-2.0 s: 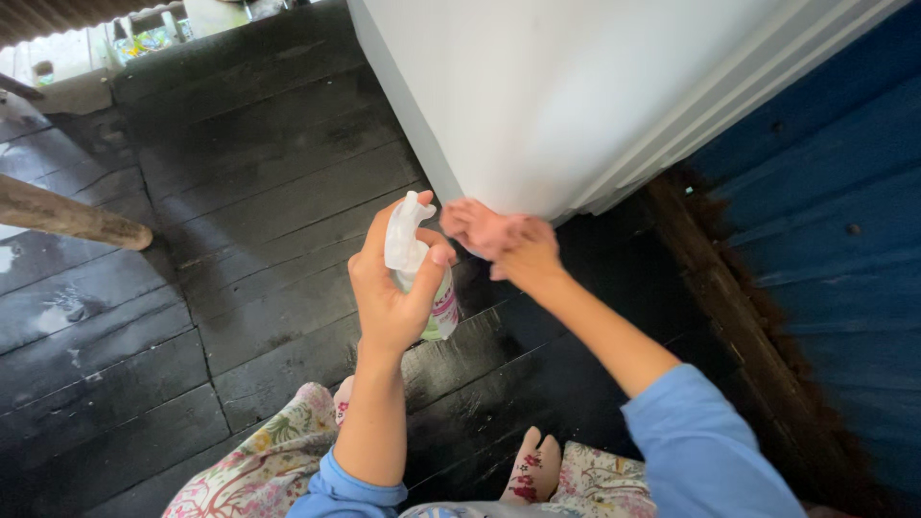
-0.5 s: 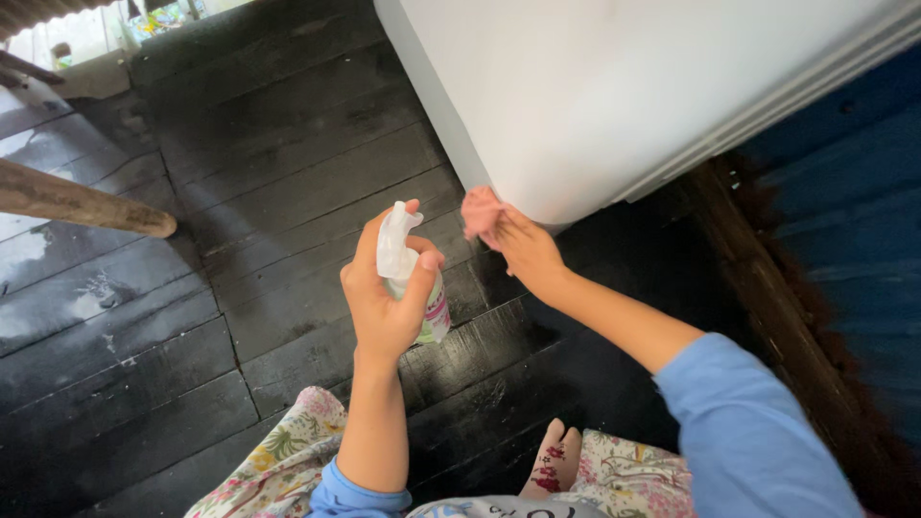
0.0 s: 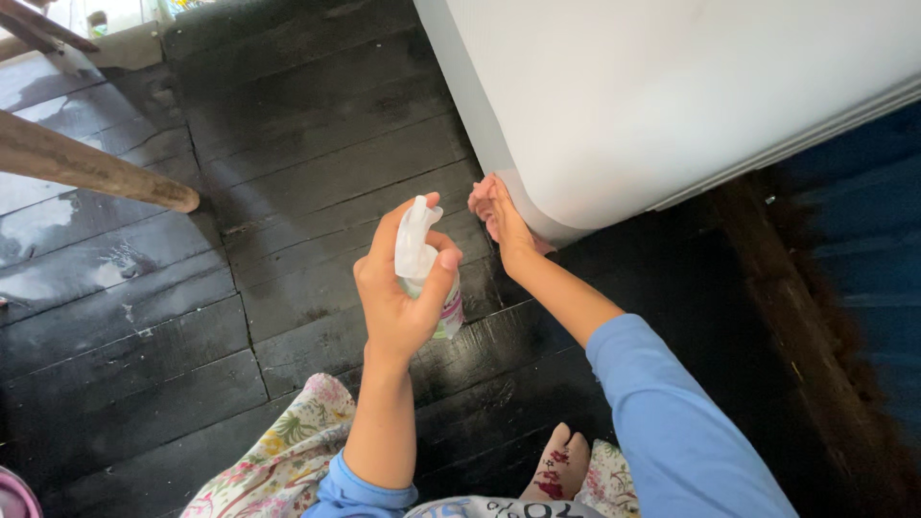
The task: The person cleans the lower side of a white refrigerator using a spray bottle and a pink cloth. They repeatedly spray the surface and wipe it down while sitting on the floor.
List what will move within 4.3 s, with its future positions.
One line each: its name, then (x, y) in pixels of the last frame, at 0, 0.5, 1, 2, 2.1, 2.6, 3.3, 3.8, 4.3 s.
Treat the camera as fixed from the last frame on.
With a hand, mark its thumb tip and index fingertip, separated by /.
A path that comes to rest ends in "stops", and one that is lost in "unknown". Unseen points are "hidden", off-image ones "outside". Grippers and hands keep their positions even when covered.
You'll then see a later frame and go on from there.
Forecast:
clear spray bottle with pink label: (430, 273) (460, 281) (509, 297) (585, 293) (592, 289) (608, 283) (623, 282) (632, 291) (643, 289)
pink cloth: (491, 210) (517, 252) (624, 243) (603, 228) (586, 235) (612, 220) (633, 216) (616, 222) (630, 218)
left hand: (452, 248)/(431, 198) (483, 257)/(468, 202) (535, 273)/(522, 223) (610, 274)/(608, 226) (617, 271)/(614, 225) (632, 268)/(632, 221) (645, 268)/(643, 225) (656, 279)/(657, 234) (669, 275)/(668, 233)
right hand: (511, 224)/(497, 200) (533, 277)/(532, 264) (641, 234)/(637, 222) (601, 227)/(614, 214) (584, 236)/(595, 225) (621, 206)/(645, 195) (633, 215)/(651, 197) (605, 225)/(642, 219) (619, 222)/(624, 210)

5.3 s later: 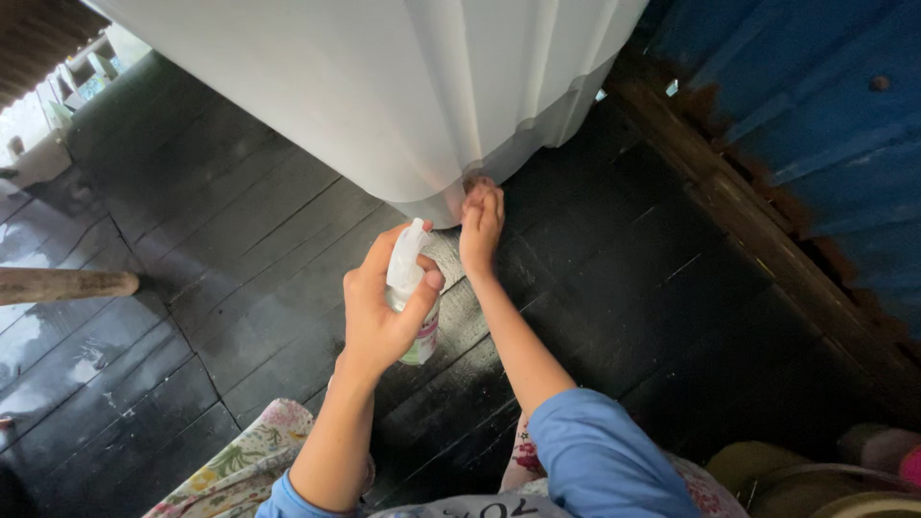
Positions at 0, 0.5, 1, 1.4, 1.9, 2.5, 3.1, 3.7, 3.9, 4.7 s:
clear spray bottle with pink label: (412, 294) (402, 291) (382, 292) (381, 291) (376, 298) (371, 299) (345, 293) (351, 287) (350, 287) (357, 289)
pink cloth: (478, 194) (416, 197) (461, 176) (455, 179) (452, 185) (462, 193) (470, 159) (457, 137) (489, 80) (493, 96)
left hand: (437, 272)/(425, 223) (426, 269)/(411, 223) (404, 268)/(390, 224) (405, 269)/(391, 222) (401, 273)/(386, 226) (394, 276)/(379, 229) (364, 265)/(347, 223) (372, 258)/(357, 212) (371, 257)/(355, 210) (379, 259)/(367, 212)
right hand: (476, 201)/(472, 197) (403, 220)/(408, 209) (446, 183)/(455, 172) (437, 188)/(452, 173) (439, 190)/(446, 181) (451, 196)/(461, 181) (439, 170)/(464, 145) (431, 161)/(434, 126) (457, 118)/(475, 68) (454, 129)/(481, 74)

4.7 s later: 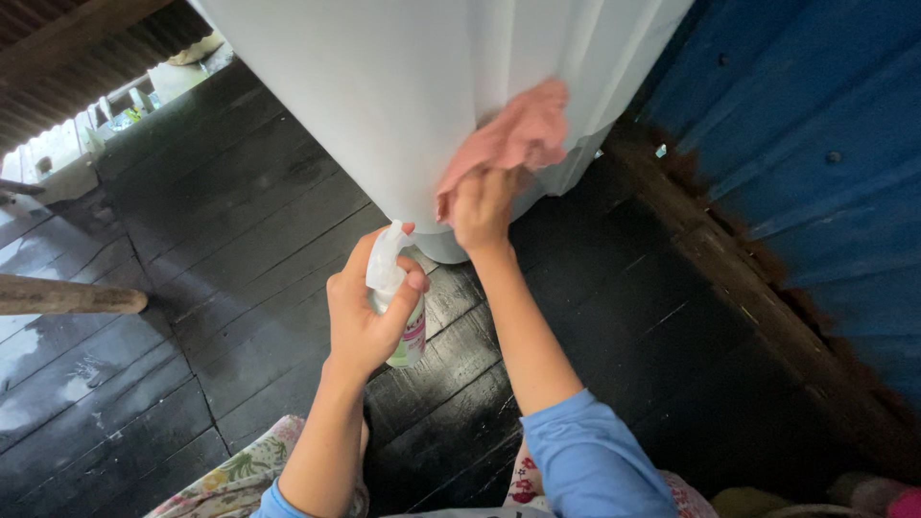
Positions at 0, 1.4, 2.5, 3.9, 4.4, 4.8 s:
clear spray bottle with pink label: (397, 296) (397, 293) (389, 296) (337, 296) (351, 295) (355, 297)
pink cloth: (511, 141) (485, 188) (499, 126) (444, 152) (483, 182) (466, 120)
left hand: (419, 270)/(409, 229) (418, 271)/(406, 223) (409, 272)/(396, 223) (343, 267)/(326, 212) (363, 266)/(345, 209) (362, 271)/(345, 211)
right hand: (476, 166)/(500, 123) (440, 206)/(484, 166) (432, 151)/(478, 95) (374, 190)/(378, 146) (432, 195)/(444, 168) (403, 151)/(433, 103)

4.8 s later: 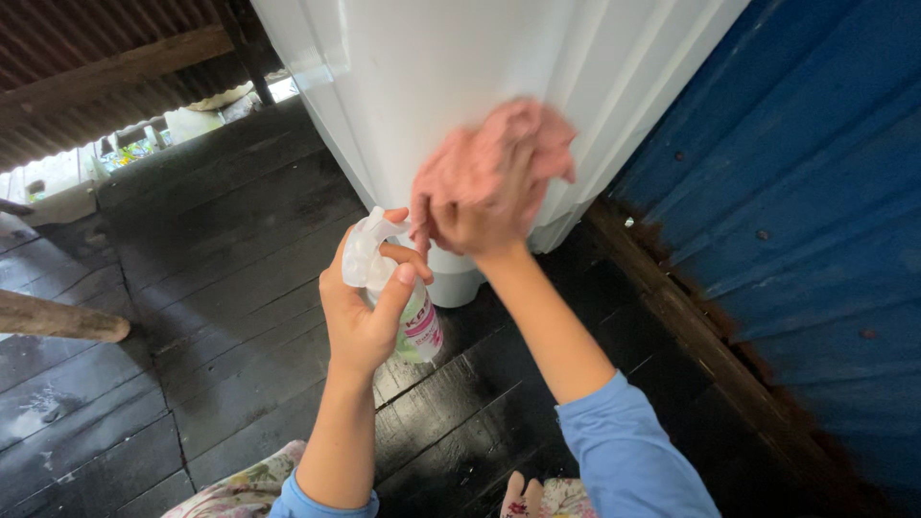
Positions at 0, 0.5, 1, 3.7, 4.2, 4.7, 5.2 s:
clear spray bottle with pink label: (399, 288) (407, 285) (429, 285) (488, 270) (488, 275) (484, 288) (433, 296)
pink cloth: (492, 163) (517, 189) (585, 88) hidden (583, 55) (589, 84) (595, 115)
left hand: (411, 264)/(400, 214) (422, 260)/(409, 211) (444, 263)/(433, 211) (513, 252)/(507, 191) (512, 263)/(507, 202) (504, 276)/(497, 216) (448, 279)/(436, 219)
right hand: (437, 181)/(465, 147) (474, 197)/(508, 150) (547, 94)/(598, 31) unknown

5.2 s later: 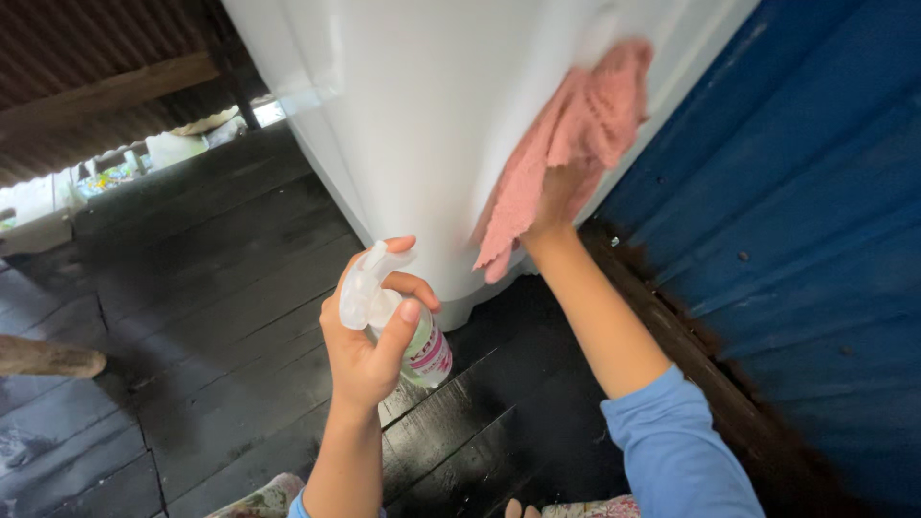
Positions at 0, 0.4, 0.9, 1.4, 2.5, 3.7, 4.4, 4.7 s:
clear spray bottle with pink label: (401, 319) (315, 334) (232, 239) (166, 205) (167, 197) (104, 203) (181, 226) (245, 288)
pink cloth: (564, 144) (466, 111) (495, 100) (450, 67) (368, 185) (357, 292) (368, 303) (404, 320)
left hand: (417, 302)/(407, 244) (320, 314)/(311, 257) (246, 201)/(246, 132) (171, 163)/(186, 100) (164, 152)/(180, 101) (107, 163)/(126, 131) (194, 194)/(204, 160) (265, 260)/(278, 231)
right hand: (503, 122)/(515, 101) (418, 118)/(437, 87) (406, 99)/(427, 64) (384, 52)/(413, 17) (328, 144)/(360, 108) (363, 270)/(336, 265) (386, 284)/(362, 271) (376, 319)/(406, 293)

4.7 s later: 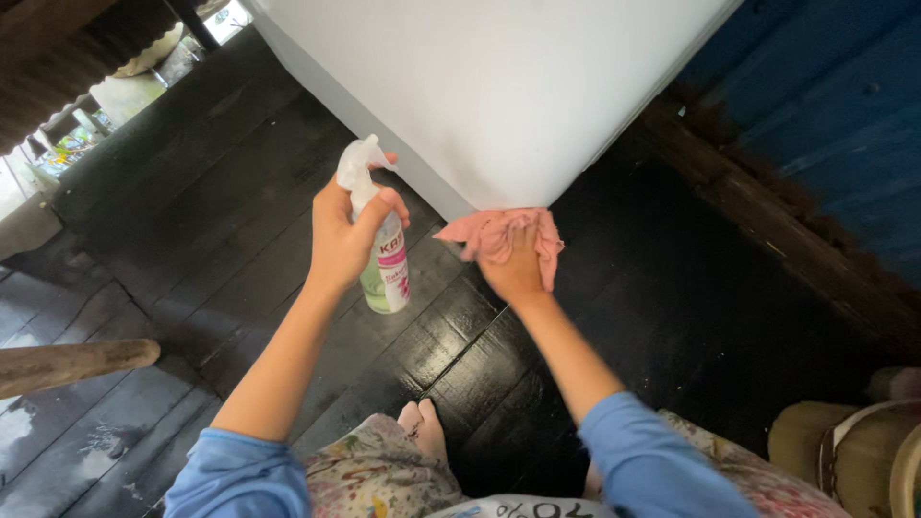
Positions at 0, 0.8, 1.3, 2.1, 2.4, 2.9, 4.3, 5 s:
clear spray bottle with pink label: (374, 229) (410, 237) (412, 242) (415, 243) (404, 245) (409, 245) (375, 274) (374, 279)
pink cloth: (507, 239) (551, 215) (575, 192) (556, 210) (602, 172) (557, 209) (483, 272) (468, 277)
left hand: (389, 193)/(391, 159) (430, 201)/(430, 168) (430, 207)/(430, 172) (433, 208)/(433, 174) (425, 209)/(423, 177) (428, 209)/(428, 177) (387, 243)/(391, 222) (391, 248)/(396, 228)
right hand: (478, 242)/(503, 210) (542, 208)/(559, 187) (578, 189)/(587, 160) (571, 200)/(571, 170) (633, 149)/(625, 127) (563, 208)/(566, 180) (489, 270)/(499, 246) (470, 272)/(469, 263)

